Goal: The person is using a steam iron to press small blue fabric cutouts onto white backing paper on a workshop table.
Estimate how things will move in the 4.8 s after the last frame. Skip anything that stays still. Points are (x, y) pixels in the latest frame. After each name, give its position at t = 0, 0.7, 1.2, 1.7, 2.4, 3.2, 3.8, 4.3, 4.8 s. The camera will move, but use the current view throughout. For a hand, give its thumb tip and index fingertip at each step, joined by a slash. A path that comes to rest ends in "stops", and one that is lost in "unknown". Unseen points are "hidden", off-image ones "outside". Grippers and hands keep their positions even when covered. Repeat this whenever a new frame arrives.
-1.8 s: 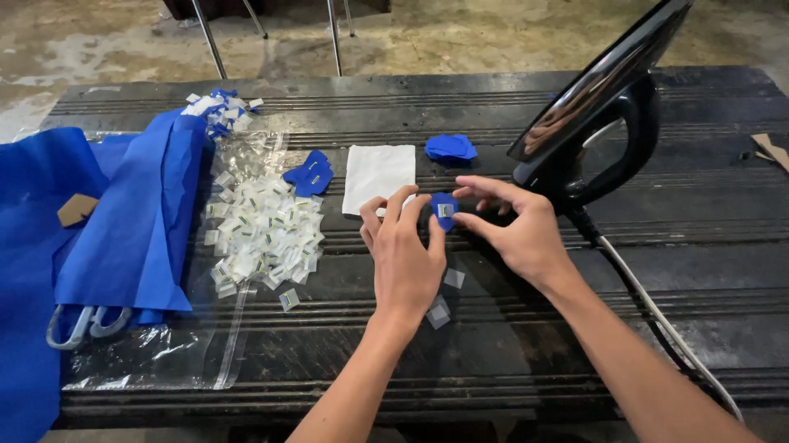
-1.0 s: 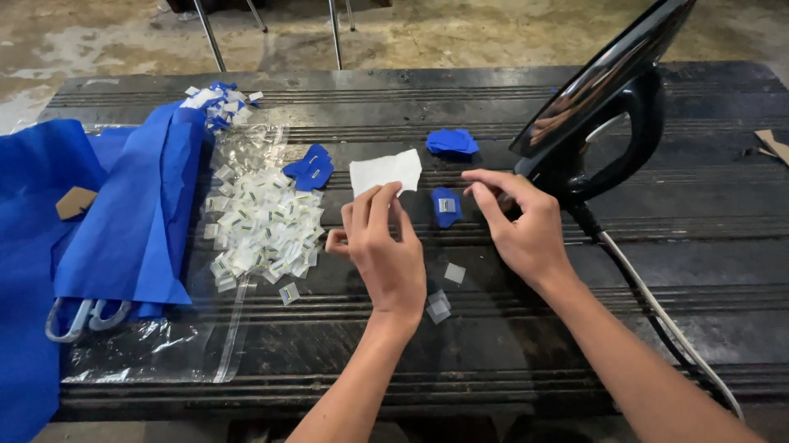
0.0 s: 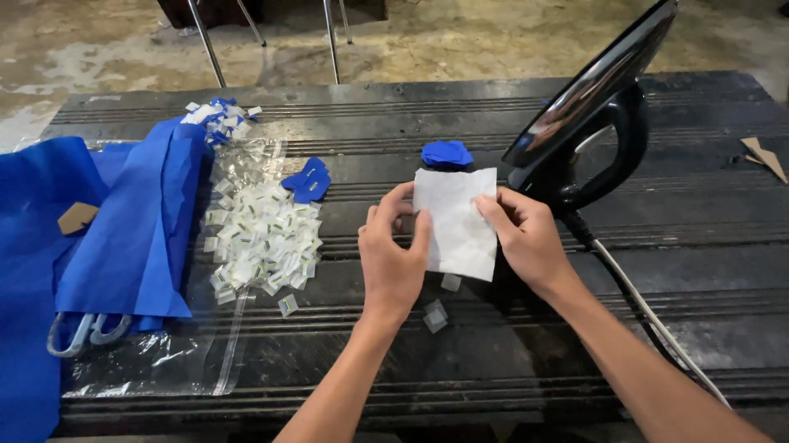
white paper sheet: (456, 223) (448, 227) stops
black steam iron: (588, 123) (588, 123) (588, 123) (588, 123) (588, 123) (591, 120) (545, 211) (552, 229) (555, 223)
left hand: (423, 214)/(412, 190) (410, 215)/(409, 208) (411, 217)/(401, 204) (418, 223)/(417, 214) stops
right hand: (480, 198)/(477, 225) (468, 207)/(479, 187) (464, 203)/(479, 182) (455, 227)/(460, 211) (456, 226)/(460, 209) (598, 140)/(616, 144) (512, 136)/(541, 185) (498, 193)/(538, 195) (500, 184)/(537, 192)

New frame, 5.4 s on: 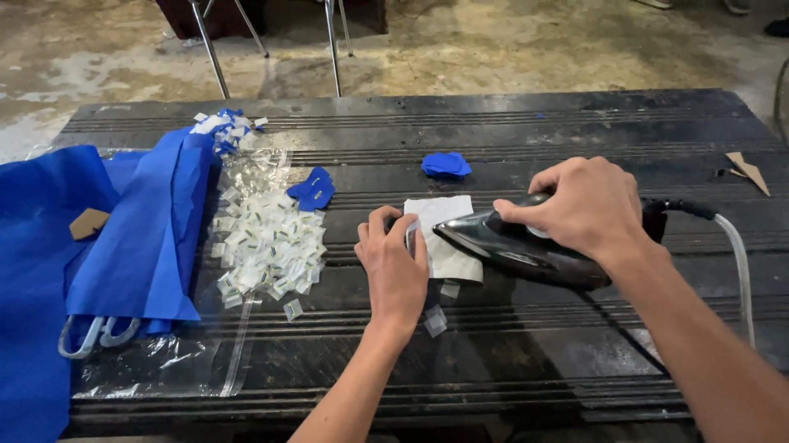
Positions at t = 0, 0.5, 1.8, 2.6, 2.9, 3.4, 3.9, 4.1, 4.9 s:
white paper sheet: (441, 239) (442, 238) (445, 235) (443, 239) (443, 238) (438, 213) (442, 212) (442, 210) (425, 194)
black steam iron: (546, 236) (557, 231) (576, 122) stops
left hand: (417, 233)/(418, 220) (418, 233)/(419, 220) (418, 231)/(419, 218) (464, 297)/(455, 235) (451, 283)/(452, 243) (422, 229)/(426, 220) (428, 223)/(429, 210) (428, 220)/(427, 205) (400, 206)/(405, 187)
right hand: (494, 202)/(530, 204) (501, 193)/(541, 191) (623, 121)/(609, 134) (497, 223)/(496, 213) (506, 224)/(501, 215) (479, 226)/(470, 227) (465, 230)/(460, 227) (465, 229)/(459, 225) (460, 237)/(454, 234)

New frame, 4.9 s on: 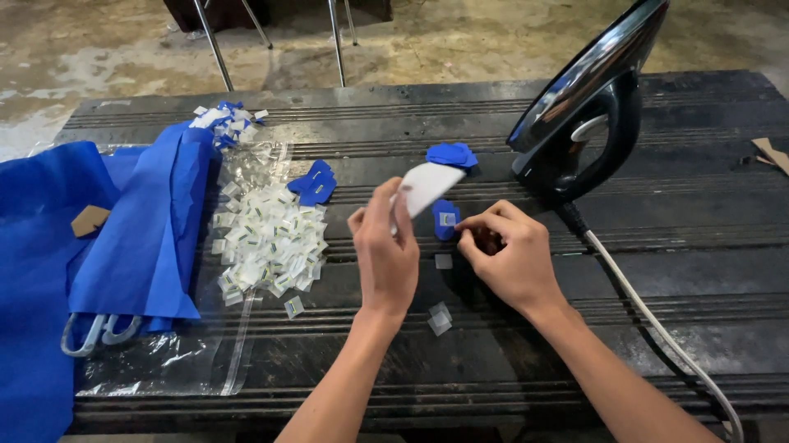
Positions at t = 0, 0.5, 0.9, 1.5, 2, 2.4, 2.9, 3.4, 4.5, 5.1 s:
white paper sheet: (427, 188) (365, 191) stops
small clear transfer label: (448, 220) (446, 220) (445, 222) (445, 218) (448, 219) (450, 222) (450, 224) (469, 223) (445, 317) (452, 321)
left hand: (401, 201)/(406, 181) (375, 226)/(387, 219) (433, 226)/(438, 203) (440, 224)/(438, 212) (442, 227)/(443, 216) (444, 231)/(443, 214) (440, 228)/(443, 210) (434, 229)/(441, 210) (434, 221)/(436, 210) (432, 226)/(414, 179)
right hand: (465, 233)/(458, 229) (451, 233)/(457, 225) (446, 232)/(452, 209) (447, 231)/(454, 203) (459, 222)/(454, 211) (460, 223)/(454, 214) (461, 223)/(455, 217) (479, 221)/(474, 216) (445, 302)/(445, 294) (464, 208)/(476, 189)

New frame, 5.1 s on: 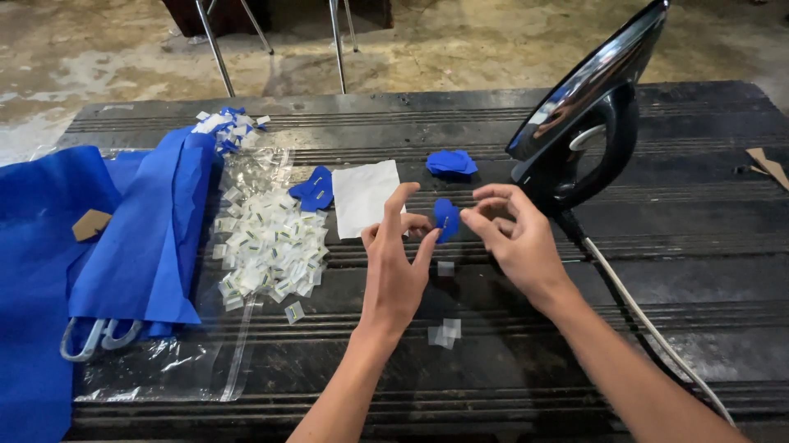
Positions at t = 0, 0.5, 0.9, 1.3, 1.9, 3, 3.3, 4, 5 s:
left hand: (431, 233)/(414, 186) (433, 232)/(411, 184) (439, 236)/(422, 187) (441, 237)/(422, 186) (438, 235)/(414, 184) (409, 222)/(406, 193) (439, 230)/(427, 190) stops
right hand: (463, 215)/(474, 196) (456, 232)/(464, 188) (451, 235)/(459, 193) (454, 233)/(462, 193) (452, 233)/(459, 203) (463, 225)/(468, 197) (453, 232)/(461, 201) (455, 235)/(460, 199) (453, 237)/(458, 210)

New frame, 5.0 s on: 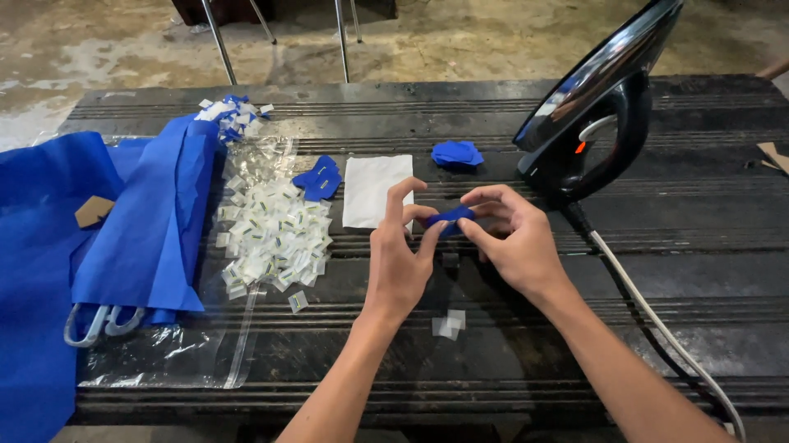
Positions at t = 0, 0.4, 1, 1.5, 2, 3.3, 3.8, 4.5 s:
blue fabric cutout: (450, 219) (443, 213) (322, 171) (318, 177) stops
blue fabric cutout: hidden hidden hidden (456, 153) (452, 152) (443, 219) stops
left hand: (443, 222)/(426, 183) (428, 212)/(426, 194) (322, 170)/(313, 160) (423, 213)/(418, 204) (424, 223)/(421, 208) (412, 228)/(437, 218) (419, 226)/(443, 218) (423, 230)/(444, 224)
right hand: (460, 227)/(465, 200) (466, 215)/(466, 195) (474, 217)/(466, 202) (473, 207)/(466, 194) (467, 166)/(463, 155) (457, 217)/(458, 210) (446, 231)/(454, 208) (451, 230)/(456, 210)

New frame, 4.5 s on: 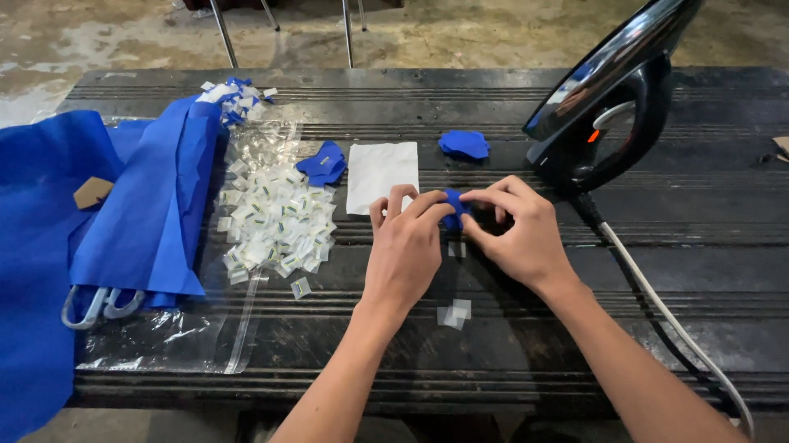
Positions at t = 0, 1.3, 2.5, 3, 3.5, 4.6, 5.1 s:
left hand: (430, 219)/(452, 213) (375, 207)/(385, 194) (334, 195)/(338, 188) (458, 199)/(465, 195) (462, 198)/(468, 193) (451, 222)/(450, 199) (437, 212)/(449, 180)
right hand: (460, 218)/(465, 198) (467, 206)/(468, 196) (463, 211)/(468, 200) (468, 203)/(471, 192) (459, 214)/(471, 191) (463, 214)/(459, 199) (463, 215)/(466, 182)

